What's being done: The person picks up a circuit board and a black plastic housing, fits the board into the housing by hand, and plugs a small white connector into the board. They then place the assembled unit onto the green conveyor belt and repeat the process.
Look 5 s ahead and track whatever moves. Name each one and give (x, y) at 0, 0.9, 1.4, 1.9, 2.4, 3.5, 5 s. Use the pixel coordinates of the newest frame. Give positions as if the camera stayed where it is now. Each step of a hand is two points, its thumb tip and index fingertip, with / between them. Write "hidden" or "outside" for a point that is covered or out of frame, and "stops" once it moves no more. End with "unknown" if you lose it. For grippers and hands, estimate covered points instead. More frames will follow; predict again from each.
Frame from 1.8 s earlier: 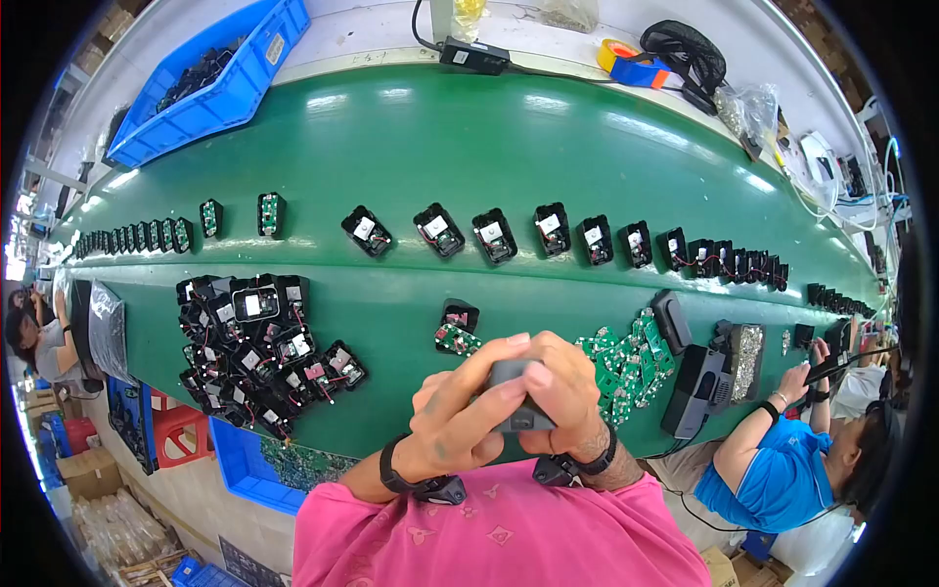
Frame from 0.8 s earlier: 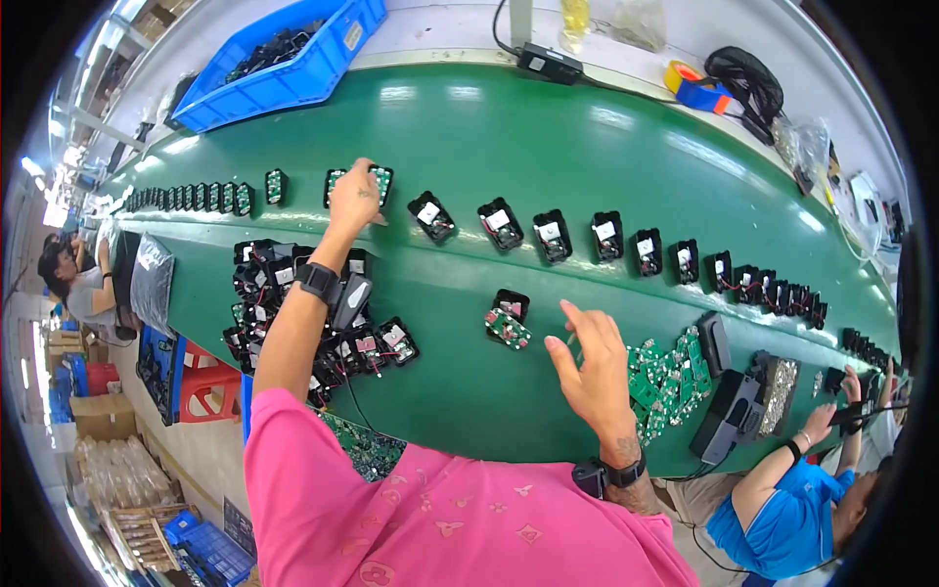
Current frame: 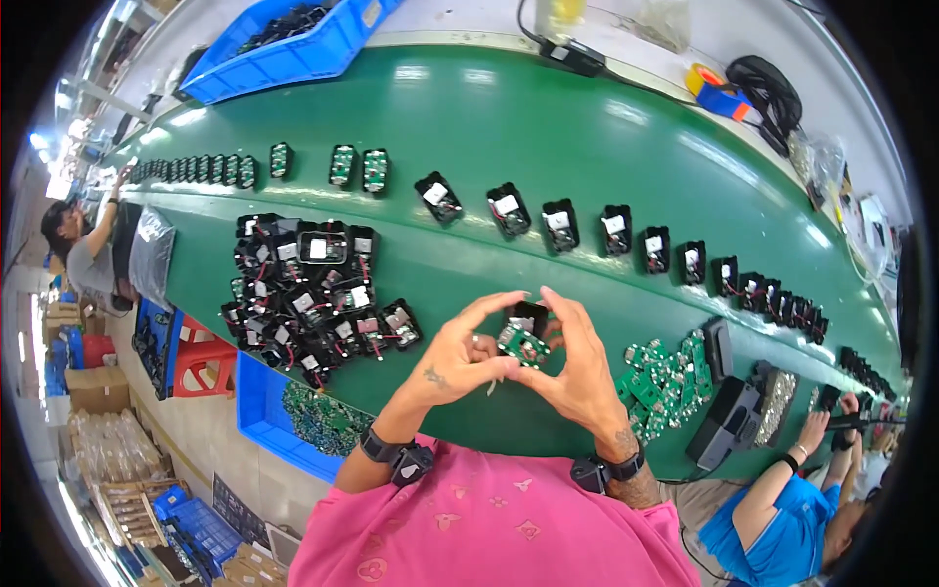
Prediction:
black plastic housing: (525, 326) (578, 340) (571, 322) (600, 341) (609, 353) (554, 308) (412, 175)
green circuit board: (522, 345) (615, 386) (610, 362) (609, 365) (618, 360) (556, 312) (412, 175)
black plastic housing: (439, 198) (439, 198) (439, 198) (439, 198) (439, 198) (439, 198) (498, 335)
left hand: (513, 362)/(517, 297) (557, 364)/(574, 308) (566, 332)/(554, 264) (555, 348)/(575, 299) (581, 351)/(583, 314) (541, 305)/(532, 281) (507, 361)/(508, 295)
right hand: (512, 370)/(543, 292) (579, 338)/(573, 352) (568, 352)/(562, 361) (586, 368)/(584, 377) (596, 365)/(598, 382) (553, 304)/(556, 275) (640, 367)/(650, 353)

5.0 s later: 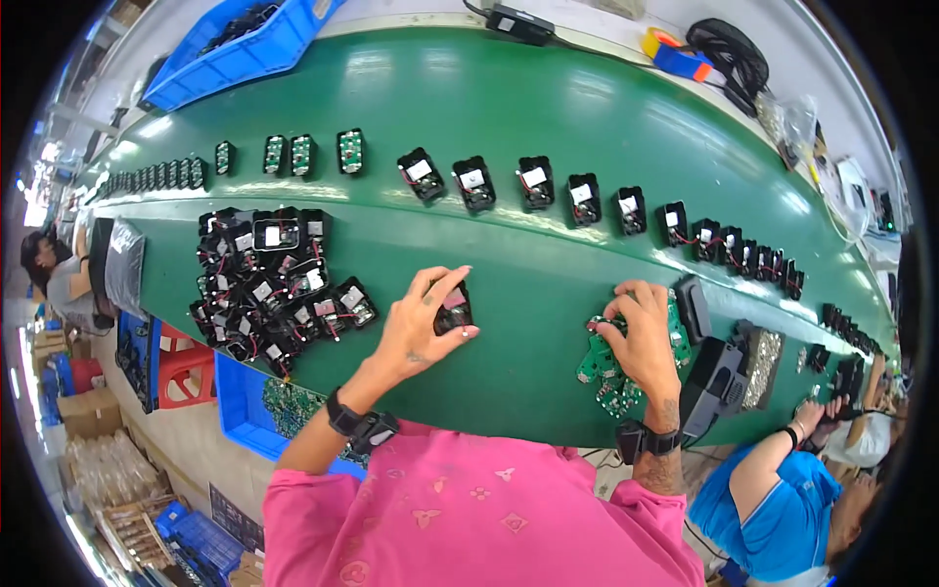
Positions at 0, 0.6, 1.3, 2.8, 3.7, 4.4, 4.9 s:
black plastic housing: (452, 305) (492, 285) (516, 289) (526, 300) (513, 284) (510, 280) (501, 273)
green circuit board: (603, 326) (552, 313) (531, 311) (537, 315) (547, 302) (516, 306) (493, 290)
left hand: (466, 332)/(460, 263) (517, 317)/(525, 301) (528, 332)/(517, 253) (522, 331)/(528, 256) (505, 313)/(503, 253) (501, 306)/(516, 257) (479, 293)/(490, 234)
right hand: (609, 328)/(617, 313) (566, 324)/(562, 300) (547, 314)/(556, 296) (549, 331)/(555, 330) (531, 301)/(540, 298) (512, 291)/(512, 315) (503, 298)/(510, 308)

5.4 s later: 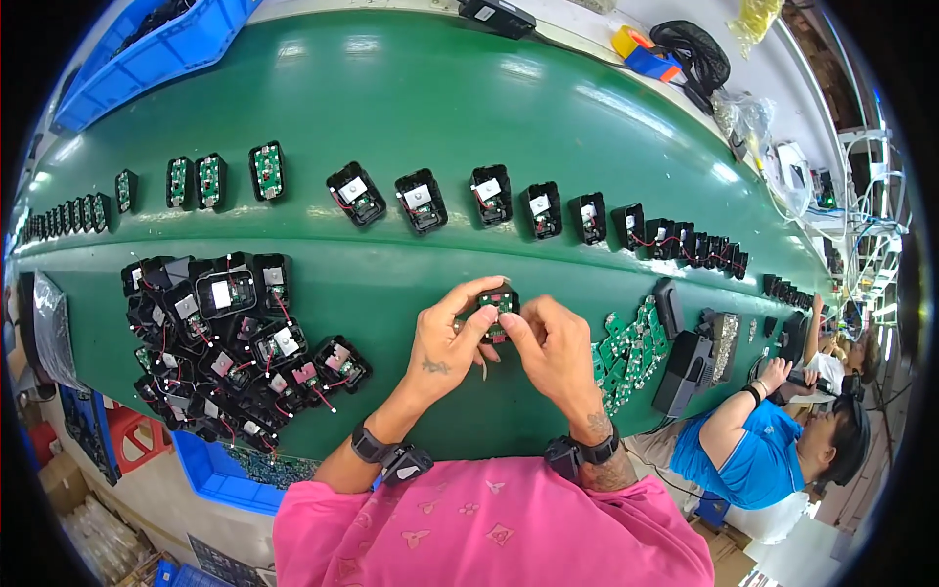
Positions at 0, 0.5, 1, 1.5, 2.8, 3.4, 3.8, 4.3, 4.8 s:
black plastic housing: (496, 311) (487, 305) (300, 235) (305, 154) (281, 162) stops
green circuit board: (496, 313) (487, 305) (300, 235) (306, 154) (281, 161) stops
black plastic housing: (355, 194) (355, 194) (358, 189) (493, 354) (523, 366) (526, 351) (524, 354) (523, 337) (534, 321)
green circuit board: hidden hidden hidden hidden (559, 397) (550, 391) (552, 362) (538, 355) (534, 330)
left hand: (492, 311)/(499, 281) (479, 297)/(480, 269) (274, 234)/(276, 194) (295, 147)/(289, 123) (530, 395)/(553, 339) (530, 382)/(538, 374) (530, 372)/(529, 374) (529, 375)/(527, 304) (530, 349)/(540, 292)
right hand: (511, 320)/(525, 314) (492, 295)/(488, 264) (385, 198)/(349, 161) (503, 394)/(512, 332) (548, 402)/(548, 381) (559, 403)/(551, 376) (571, 362)/(560, 345) (546, 358)/(548, 325) (540, 338)/(559, 299)

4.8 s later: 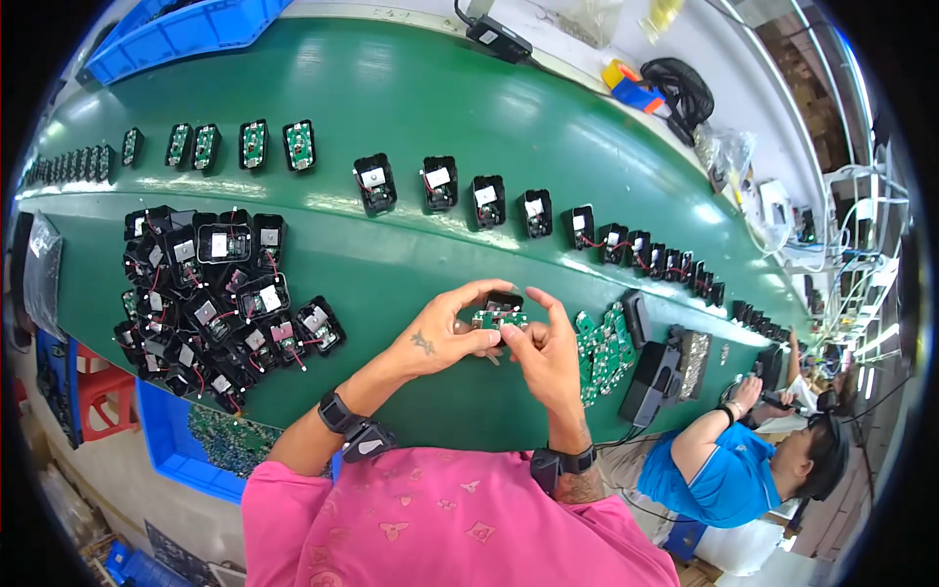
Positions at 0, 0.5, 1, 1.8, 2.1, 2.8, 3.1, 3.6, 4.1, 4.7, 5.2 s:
black plastic housing: (502, 311) (456, 291) (442, 288) (453, 285) (456, 288) (452, 289) (446, 287) (462, 291) (457, 290) (451, 292) (448, 291)
green circuit board: (500, 318) (456, 300) (437, 302) (458, 299) (460, 301) (455, 303) (453, 301) (463, 303) (467, 296) (458, 304) (449, 291)
left hand: (495, 333)/(508, 281) (459, 313)/(465, 269) (445, 308)/(448, 261) (452, 314)/(457, 260) (452, 315)/(461, 262) (449, 316)/(460, 268) (447, 313)/(458, 266) (459, 316)/(460, 267) (449, 315)/(449, 277) (432, 305)/(446, 267) (439, 297)/(443, 272)
right hand: (506, 328)/(527, 295) (468, 302)/(474, 293) (451, 309)/(452, 294) (473, 318)/(477, 315) (473, 321)/(479, 318) (468, 320)/(474, 320) (468, 322)/(472, 318) (486, 298)/(497, 294) (464, 313)/(463, 315) (464, 314)/(468, 331) (464, 306)/(469, 303)

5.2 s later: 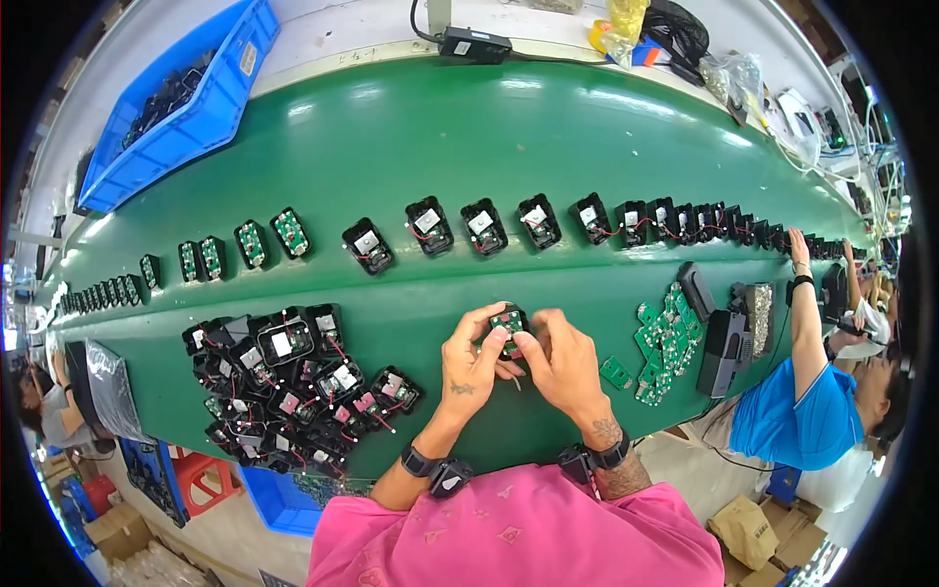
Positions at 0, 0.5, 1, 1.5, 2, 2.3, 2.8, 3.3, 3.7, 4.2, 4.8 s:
black plastic housing: (508, 329) (517, 330) (542, 315) (335, 316) (334, 225) (310, 224) stops
green circuit board: (508, 329) (517, 328) (542, 314) (335, 317) (334, 225) (310, 224) stops
black plastic housing: (368, 247) (368, 247) (368, 247) (368, 247) (487, 378) (552, 384) (595, 382) (605, 402) (587, 399) (564, 372) (567, 364)
green circuit board: (616, 373) (616, 373) (616, 373) (616, 373) (616, 373) (616, 373) (616, 373) (616, 373) (616, 373) (605, 393) (578, 377)
left hand: (501, 331)/(498, 305) (509, 327)/(507, 303) (532, 319)/(529, 295) (334, 309)/(324, 283) (325, 221)/(323, 196) (431, 324)/(409, 249) (569, 415)/(579, 378) (601, 424)/(603, 391) (586, 429)/(588, 407) (569, 386)/(570, 385) (573, 389)/(577, 368)
right hand: (526, 335)/(531, 328) (527, 329)/(520, 295) (546, 314)/(538, 286) (409, 281)/(393, 236) (483, 394)/(469, 341) (525, 419)/(542, 387) (596, 389)/(598, 380) (620, 405)/(623, 400) (612, 377)/(615, 345) (618, 386)/(609, 377) (586, 372)/(595, 381)

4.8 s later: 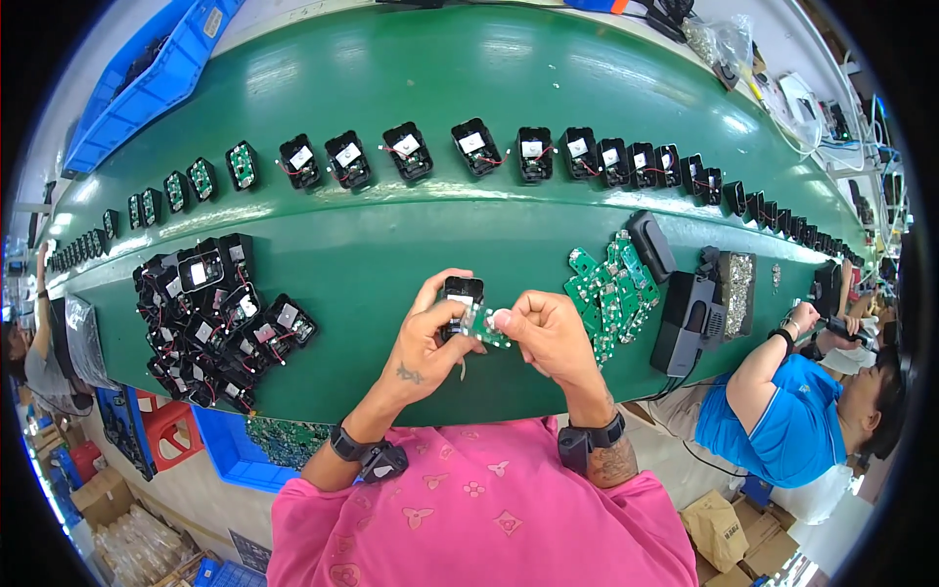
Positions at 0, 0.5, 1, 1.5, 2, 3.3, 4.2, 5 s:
black plastic housing: (462, 305) (484, 303) (480, 311) (487, 301) (467, 270) (480, 270) (492, 276) (467, 279)
green circuit board: (486, 326) (482, 319) (483, 308) (473, 305) (474, 287) (490, 271) (500, 302) (468, 278)
left hand: (479, 339)/(484, 314) (487, 339)/(478, 266) (482, 325)/(481, 275) (493, 318)/(488, 266) (466, 305)/(464, 252) (482, 299)/(485, 246) (492, 297)/(497, 245) (462, 277)/(461, 243)
right hand: (495, 320)/(507, 333) (500, 318)/(502, 309) (489, 310)/(484, 290) (492, 306)/(482, 295) (489, 306)/(493, 302) (505, 274)/(511, 277) (506, 289)/(513, 313) (480, 285)/(501, 303)

